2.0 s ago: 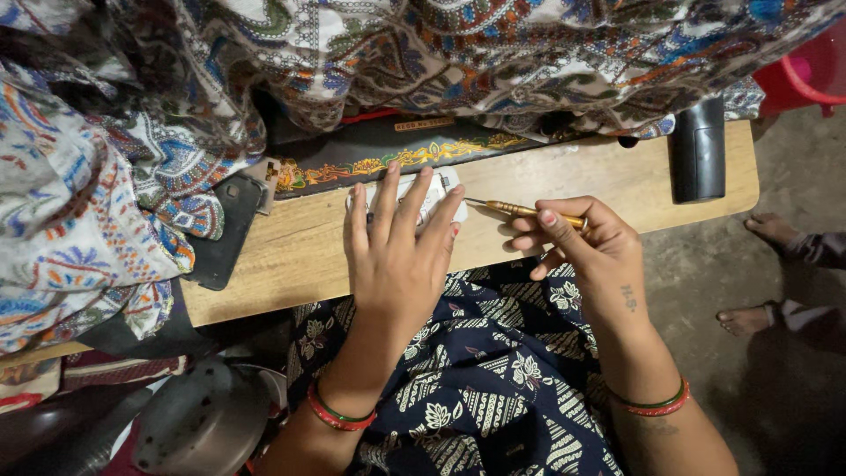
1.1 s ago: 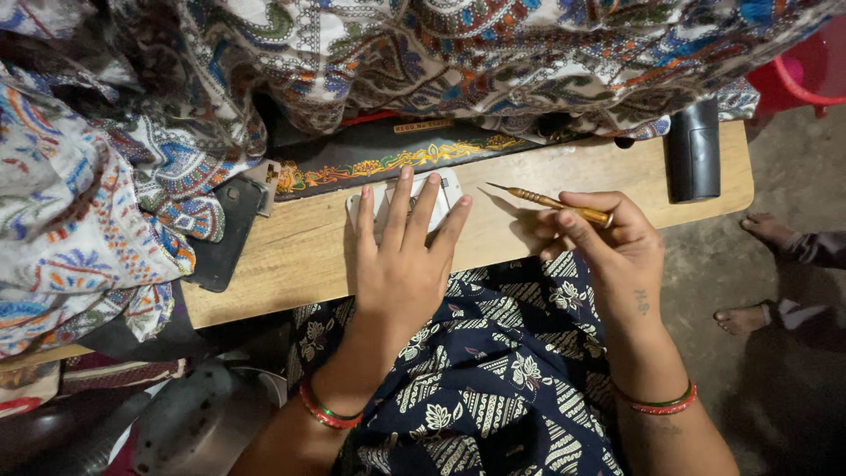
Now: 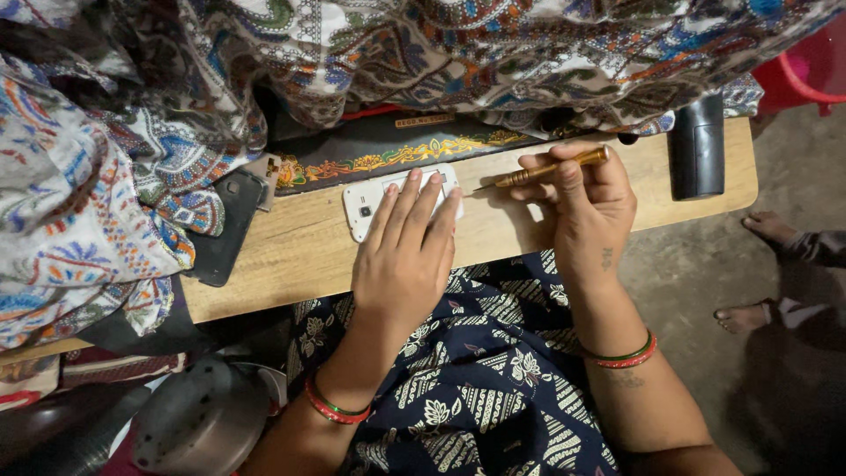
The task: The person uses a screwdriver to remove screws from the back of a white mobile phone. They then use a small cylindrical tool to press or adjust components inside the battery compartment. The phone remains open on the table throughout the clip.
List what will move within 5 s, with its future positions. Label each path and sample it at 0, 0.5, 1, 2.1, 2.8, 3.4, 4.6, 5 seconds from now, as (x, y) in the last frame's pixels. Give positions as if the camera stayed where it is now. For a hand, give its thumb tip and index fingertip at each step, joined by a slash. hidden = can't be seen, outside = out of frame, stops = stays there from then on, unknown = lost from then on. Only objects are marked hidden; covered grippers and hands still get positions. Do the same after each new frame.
gold precision screwdriver: (541, 171) (524, 185) (521, 187) (519, 187) (519, 189) (518, 189) (518, 189) (494, 191)
left hand: (446, 227)/(451, 189) (443, 224)/(443, 187) (443, 225)/(444, 187) (442, 225)/(442, 188) (443, 209)/(443, 172) (435, 185)/(456, 163) (435, 187)/(453, 167) (430, 190)/(454, 170)
right hand: (569, 162)/(559, 152) (534, 184)/(533, 173) (530, 185)/(529, 175) (527, 185)/(527, 177) (527, 188)/(529, 180) (531, 186)/(531, 178) (530, 186)/(531, 180) (487, 189)/(495, 182)

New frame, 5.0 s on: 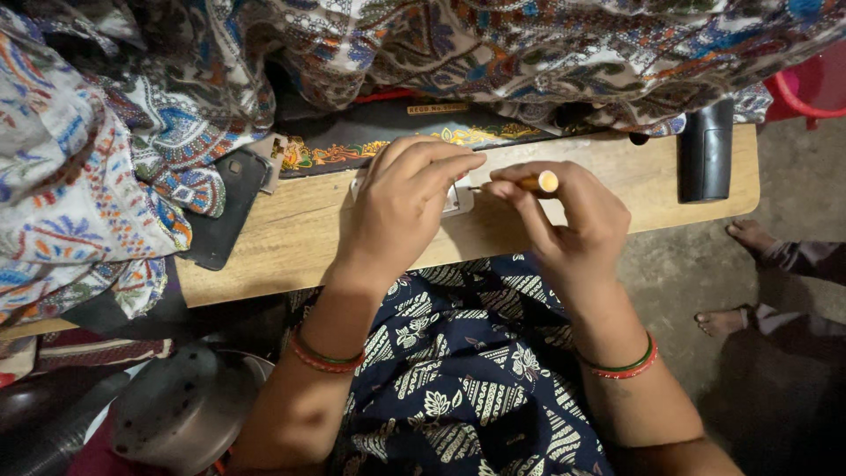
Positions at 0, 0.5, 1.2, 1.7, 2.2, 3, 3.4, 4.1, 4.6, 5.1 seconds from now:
gold precision screwdriver: (516, 185) (490, 166) (486, 177) (499, 177) (496, 181) (503, 179) (502, 180) (503, 181) (501, 181) (489, 185)
left hand: (448, 181)/(474, 161) (455, 194)/(462, 170) (465, 196)/(465, 174) (460, 196)/(468, 173) (471, 195)/(471, 178) (458, 198)/(472, 170) (463, 194)/(466, 182) (465, 195)/(472, 175) (456, 189)/(467, 178) (467, 192)/(473, 174)
right hand: (508, 183)/(517, 176) (472, 170)/(504, 165) (480, 184)/(507, 169) (482, 184)/(504, 161) (478, 191)/(480, 165) (479, 186)/(511, 173) (486, 193)/(485, 166) (485, 188)/(496, 169) (490, 194)/(489, 163) (483, 199)/(485, 164)

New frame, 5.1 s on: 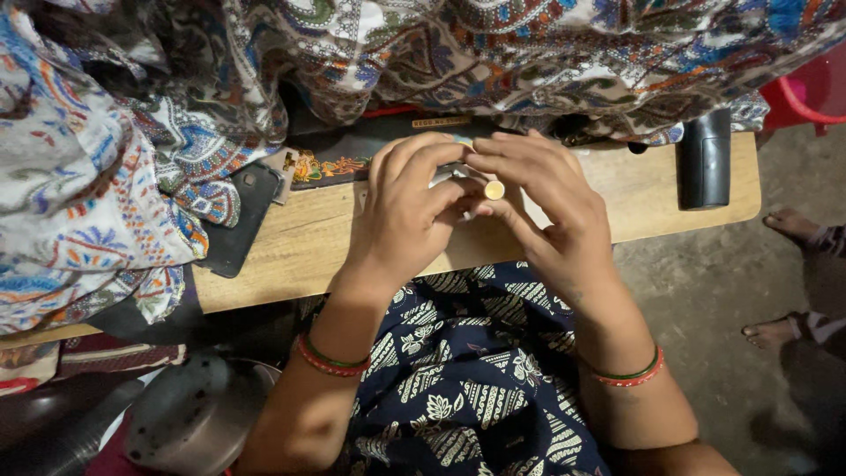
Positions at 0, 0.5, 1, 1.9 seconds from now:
gold precision screwdriver: (489, 193) (499, 174) (504, 168) (486, 157)
left hand: (470, 200)/(475, 183) (451, 192)/(471, 179) (439, 187)/(480, 151) (364, 215)/(386, 200)
right hand: (484, 207)/(484, 174) (492, 179)/(505, 167) (488, 178)/(513, 174) (477, 163)/(491, 149)

